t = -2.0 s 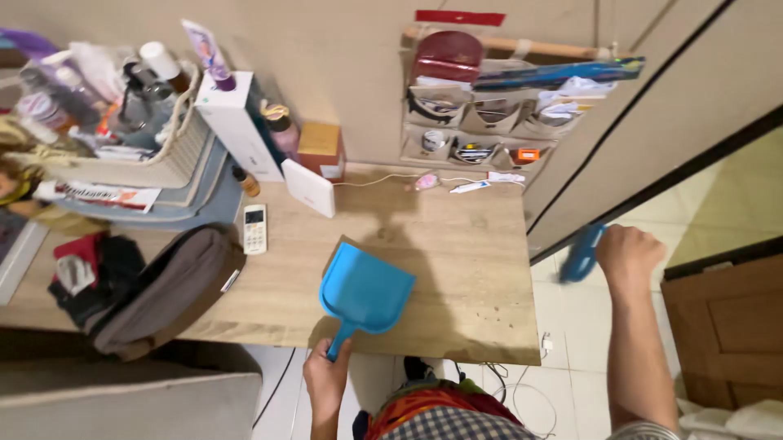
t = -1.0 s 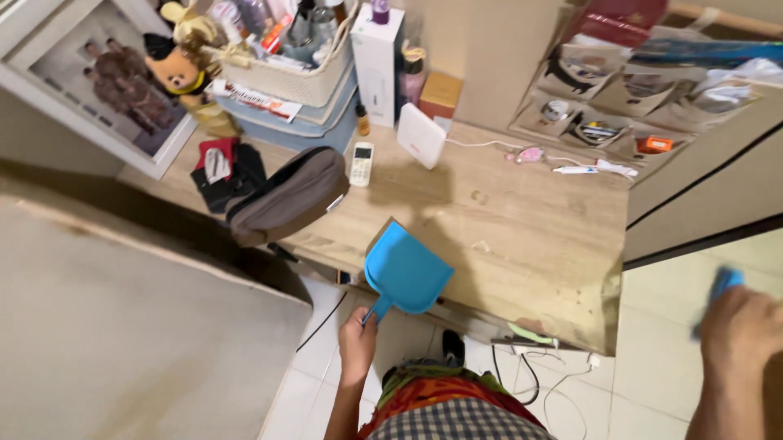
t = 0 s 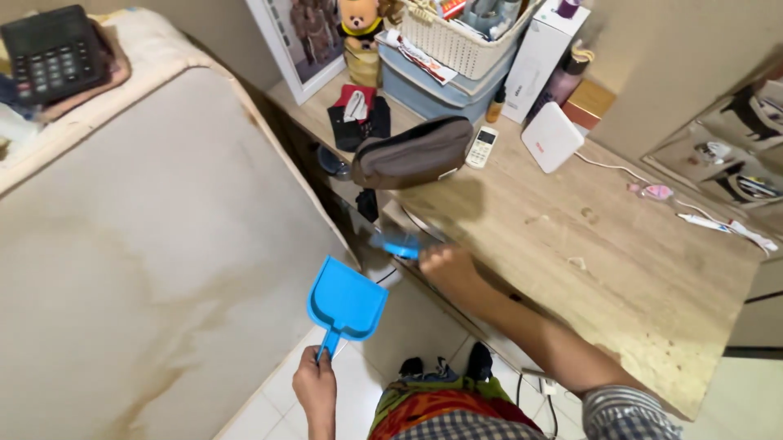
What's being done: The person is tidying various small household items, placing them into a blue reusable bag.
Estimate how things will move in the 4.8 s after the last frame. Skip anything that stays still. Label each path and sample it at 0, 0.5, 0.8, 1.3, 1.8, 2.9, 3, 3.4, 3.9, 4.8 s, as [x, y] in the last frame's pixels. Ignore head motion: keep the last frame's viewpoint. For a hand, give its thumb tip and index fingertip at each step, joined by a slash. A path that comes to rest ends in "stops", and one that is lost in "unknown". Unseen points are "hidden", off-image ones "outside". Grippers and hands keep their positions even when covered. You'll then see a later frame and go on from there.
blue plastic dustpan: [346, 302] [323, 309] [311, 315] [304, 317] [294, 314] [312, 321] [291, 323] [306, 308] [326, 245] [306, 215]
small blue hand brush: [399, 246] [373, 261] [342, 309] [350, 290] [321, 332] [363, 271] [362, 269] [334, 223] [339, 89] [326, 78]
left hand: [323, 352]/[324, 353] [309, 358]/[308, 360] [306, 359]/[304, 358] [293, 361]/[292, 354] [289, 363]/[288, 361] [287, 366]/[287, 362] [284, 369]/[284, 365] [292, 351]/[292, 350] [303, 287]/[304, 285] [286, 256]/[288, 255]
right hand: [436, 257]/[438, 252] [410, 271]/[417, 267] [377, 296]/[380, 292] [373, 292]/[381, 291] [360, 311]/[363, 306] [379, 287]/[383, 285] [381, 281]/[387, 281] [371, 221]/[372, 223] [351, 89]/[354, 94] [337, 68]/[336, 66]

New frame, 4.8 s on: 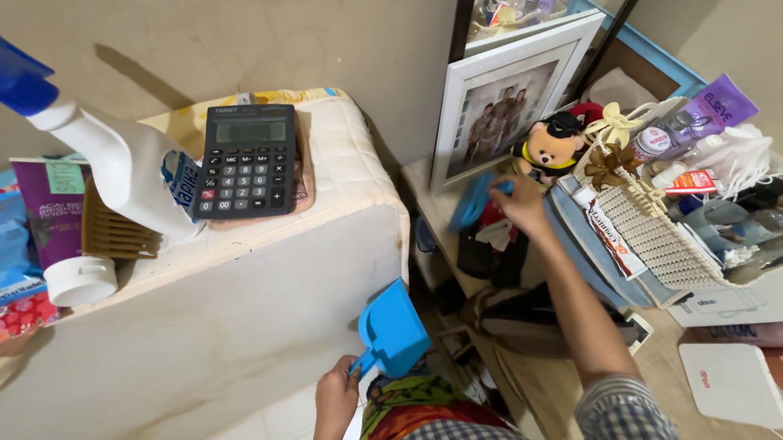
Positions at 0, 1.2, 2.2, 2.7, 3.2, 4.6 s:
blue plastic dustpan: [393, 330] [387, 339] [387, 341] [386, 340] [386, 339] [393, 350]
small blue hand brush: [472, 202] [417, 173] [430, 141] [417, 158] [423, 158] [420, 213]
right hand: [488, 198]/[488, 193] [417, 172]/[421, 163] [409, 164]/[418, 158] [413, 158]/[421, 149] [412, 168]/[419, 160] [430, 202]/[431, 195]

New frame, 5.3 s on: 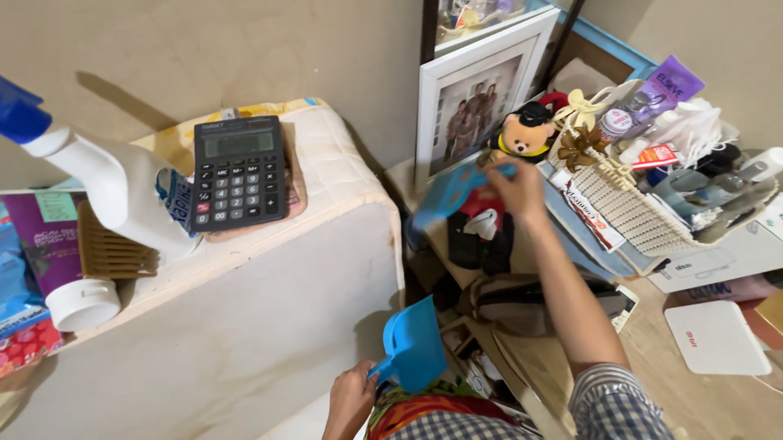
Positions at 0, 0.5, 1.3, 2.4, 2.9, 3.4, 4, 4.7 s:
blue plastic dustpan: [414, 345] [415, 337] [417, 330] [420, 337] [409, 340] [397, 335] [389, 394] outside
small blue hand brush: [448, 196] [579, 41] [462, 74] [425, 187] [423, 232] [419, 285] [441, 396] outside
left hand: [375, 374]/[376, 370] [375, 366]/[376, 362] [379, 355]/[380, 347] [382, 366]/[384, 362] [367, 369]/[370, 364] [360, 370]/[367, 370] outside/[418, 438] outside
right hand: [491, 173]/[489, 170] [581, 104]/[578, 90] [493, 140]/[487, 126] [467, 205]/[461, 202] [457, 236]/[449, 230] [466, 314]/[451, 293] outside outside

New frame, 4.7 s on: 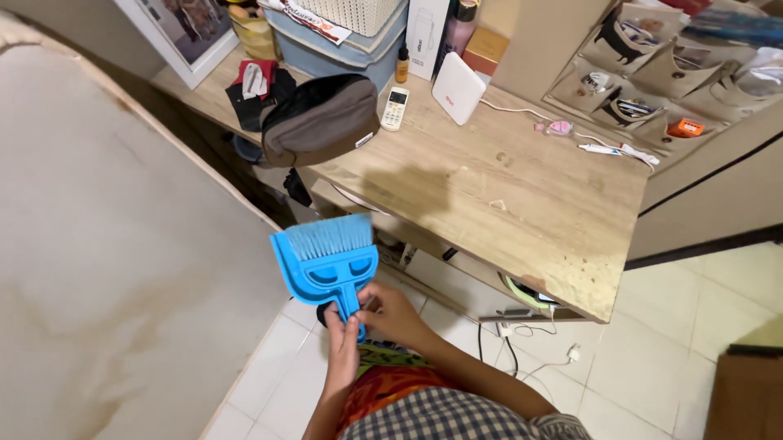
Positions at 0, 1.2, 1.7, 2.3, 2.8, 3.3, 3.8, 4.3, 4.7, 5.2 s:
blue plastic dustpan: [297, 271] [269, 246] [311, 196] [268, 215] [200, 296] [72, 403] outside outside outside hidden
small blue hand brush: [334, 257] [272, 234] [311, 196] [268, 215] [200, 296] [72, 403] outside outside outside hidden
left hand: [352, 316]/[344, 298] [300, 290]/[293, 270] [316, 260]/[306, 229] [293, 291]/[281, 274] [240, 346]/[249, 363] [146, 393]/[157, 379] outside outside outside outside
right hand: [358, 317]/[356, 304] [297, 281]/[296, 286] [320, 245]/[323, 248] [306, 247]/[301, 247] [260, 309]/[251, 308] [177, 401]/[160, 397] [109, 425]/[106, 428] outside outside outside

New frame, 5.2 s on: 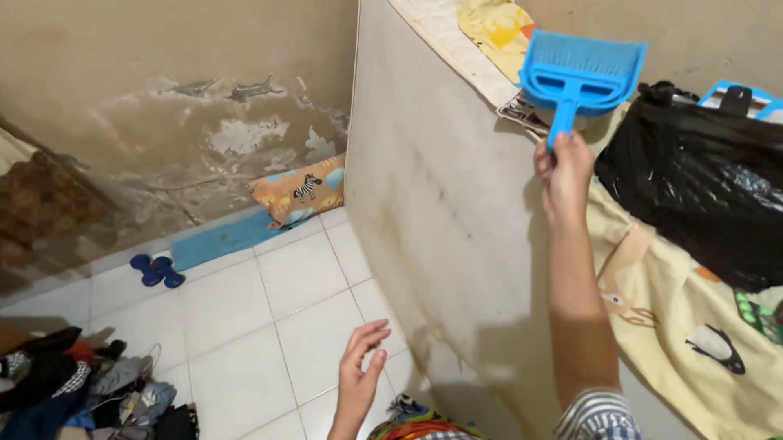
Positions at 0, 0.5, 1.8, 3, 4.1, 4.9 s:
left hand: [382, 353]/[388, 336] [374, 354]/[378, 334] outside/[345, 435] outside outside outside
right hand: [560, 135]/[549, 143] [565, 127]/[561, 128] [550, 146]/[565, 134] outside outside outside

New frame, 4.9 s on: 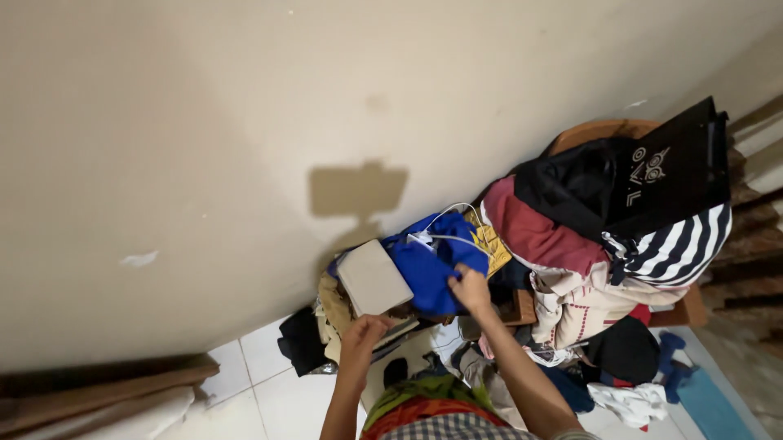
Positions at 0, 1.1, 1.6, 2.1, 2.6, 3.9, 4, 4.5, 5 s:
blue reusable bag: [438, 263] [733, 354] outside outside outside hidden hidden hidden hidden
white cable: [448, 230] outside outside outside outside hidden hidden hidden hidden
left hand: [378, 321]/[388, 326] [461, 286]/[436, 252] outside outside outside unknown
right hand: [448, 279]/[455, 272] outside outside outside outside unknown

